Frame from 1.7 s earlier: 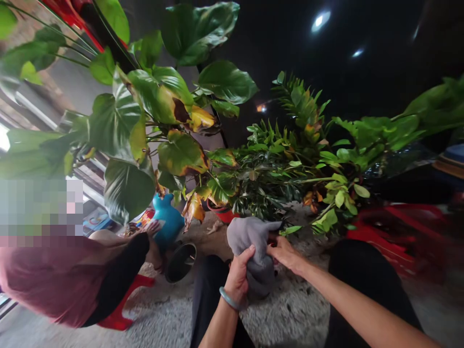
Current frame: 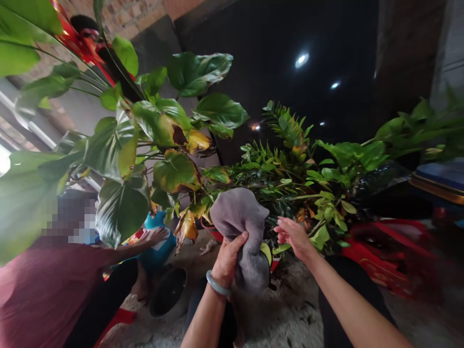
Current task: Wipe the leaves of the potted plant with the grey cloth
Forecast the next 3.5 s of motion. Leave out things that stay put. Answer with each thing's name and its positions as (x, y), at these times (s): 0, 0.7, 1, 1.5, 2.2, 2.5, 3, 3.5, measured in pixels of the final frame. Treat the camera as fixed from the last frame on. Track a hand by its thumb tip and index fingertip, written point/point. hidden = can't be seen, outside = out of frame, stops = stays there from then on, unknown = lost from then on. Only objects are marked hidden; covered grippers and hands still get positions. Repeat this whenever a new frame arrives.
grey cloth: (244, 232) (265, 254) (246, 203) (261, 249) (265, 257) (260, 227) (255, 212) (248, 208)
left hand: (250, 232)/(244, 225) (272, 247)/(270, 241) (249, 204)/(250, 202) (264, 245)/(262, 238) (267, 250)/(264, 240) (265, 219)/(265, 215) (257, 210)/(257, 208) (247, 206)/(249, 206)
right hand: (274, 220)/(276, 221) (283, 225)/(291, 230) (281, 226)/(285, 229) (285, 230)/(291, 231) (282, 212)/(286, 212) (282, 221)/(288, 220) (284, 222)/(291, 224) (281, 225)/(289, 226)

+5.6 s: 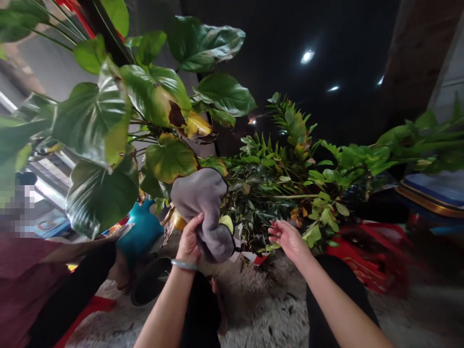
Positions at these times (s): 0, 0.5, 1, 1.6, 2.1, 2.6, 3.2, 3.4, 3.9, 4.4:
grey cloth: (205, 210) (218, 221) (250, 226) (252, 216) (253, 213) (245, 236) (221, 220) (223, 235) (213, 212) (238, 259)
left hand: (207, 214)/(204, 213) (221, 222)/(220, 218) (251, 228)/(253, 221) (249, 219)/(250, 212) (254, 212)/(253, 204) (244, 233)/(244, 224) (220, 222)/(222, 218) (224, 224)/(227, 223) (214, 212)/(216, 210) (236, 248)/(234, 242)
right hand: (273, 221)/(277, 224) (267, 225)/(274, 229) (273, 228)/(280, 232) (271, 226)/(277, 229) (271, 226)/(276, 231) (272, 226)/(277, 232) (271, 226)/(277, 231) (270, 226)/(277, 229) (268, 224)/(278, 230) (249, 250)/(244, 247)

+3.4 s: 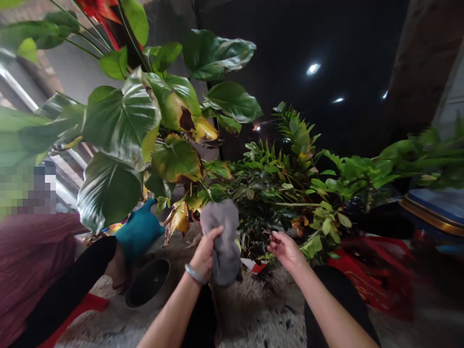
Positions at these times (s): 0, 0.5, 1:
grey cloth: (223, 240) (215, 215) (237, 265)
left hand: (224, 229)/(227, 227) (215, 216)/(217, 214) (235, 253)/(233, 247)
right hand: (270, 233)/(277, 237) (269, 231)/(278, 238) (248, 256)/(244, 254)

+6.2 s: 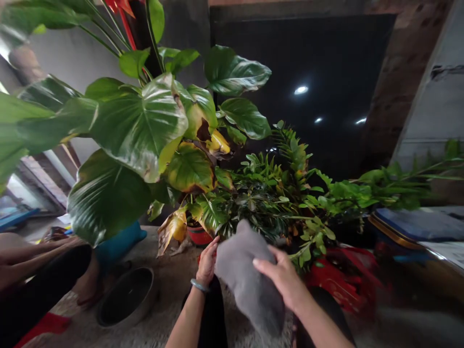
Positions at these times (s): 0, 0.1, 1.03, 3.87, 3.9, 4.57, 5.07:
grey cloth: (250, 277) (260, 227) (276, 271) (225, 225) (227, 233) (244, 294) (245, 294)
left hand: (219, 241)/(220, 237) (219, 241)/(220, 237) (223, 244)/(222, 235) (207, 238)/(220, 235) stops
right hand: (255, 256)/(254, 248) (265, 227)/(265, 221) (282, 251)/(280, 254) (226, 226)/(227, 226) (226, 228)/(227, 229) (229, 271)/(229, 266) (237, 267)/(238, 263)

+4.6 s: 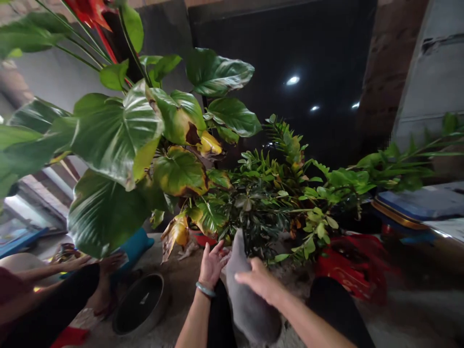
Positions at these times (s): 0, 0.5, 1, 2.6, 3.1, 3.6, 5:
grey cloth: (249, 293) (250, 292) (253, 272) (265, 222) (229, 237) (228, 231) (271, 277)
left hand: (210, 240)/(224, 238) (211, 241)/(225, 238) (211, 241)/(224, 238) (213, 229)/(213, 226) unknown
right hand: (232, 271)/(232, 267) (240, 266)/(241, 263) (254, 259)/(252, 258) (267, 225)/(266, 222) (233, 240)/(233, 237) (230, 237)/(229, 233) (266, 281)/(265, 275)

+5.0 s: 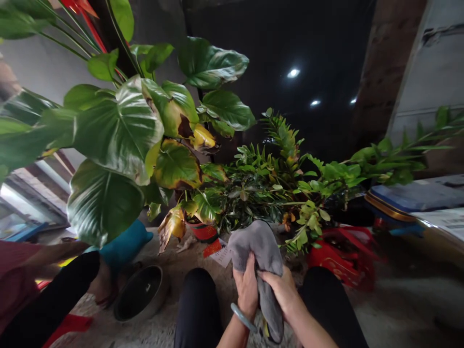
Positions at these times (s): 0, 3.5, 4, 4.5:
grey cloth: (262, 266) (216, 212) (221, 213) (224, 221)
right hand: (257, 269)/(257, 264) (218, 224)/(216, 215) (224, 223)/(222, 214) (228, 230)/(226, 220)

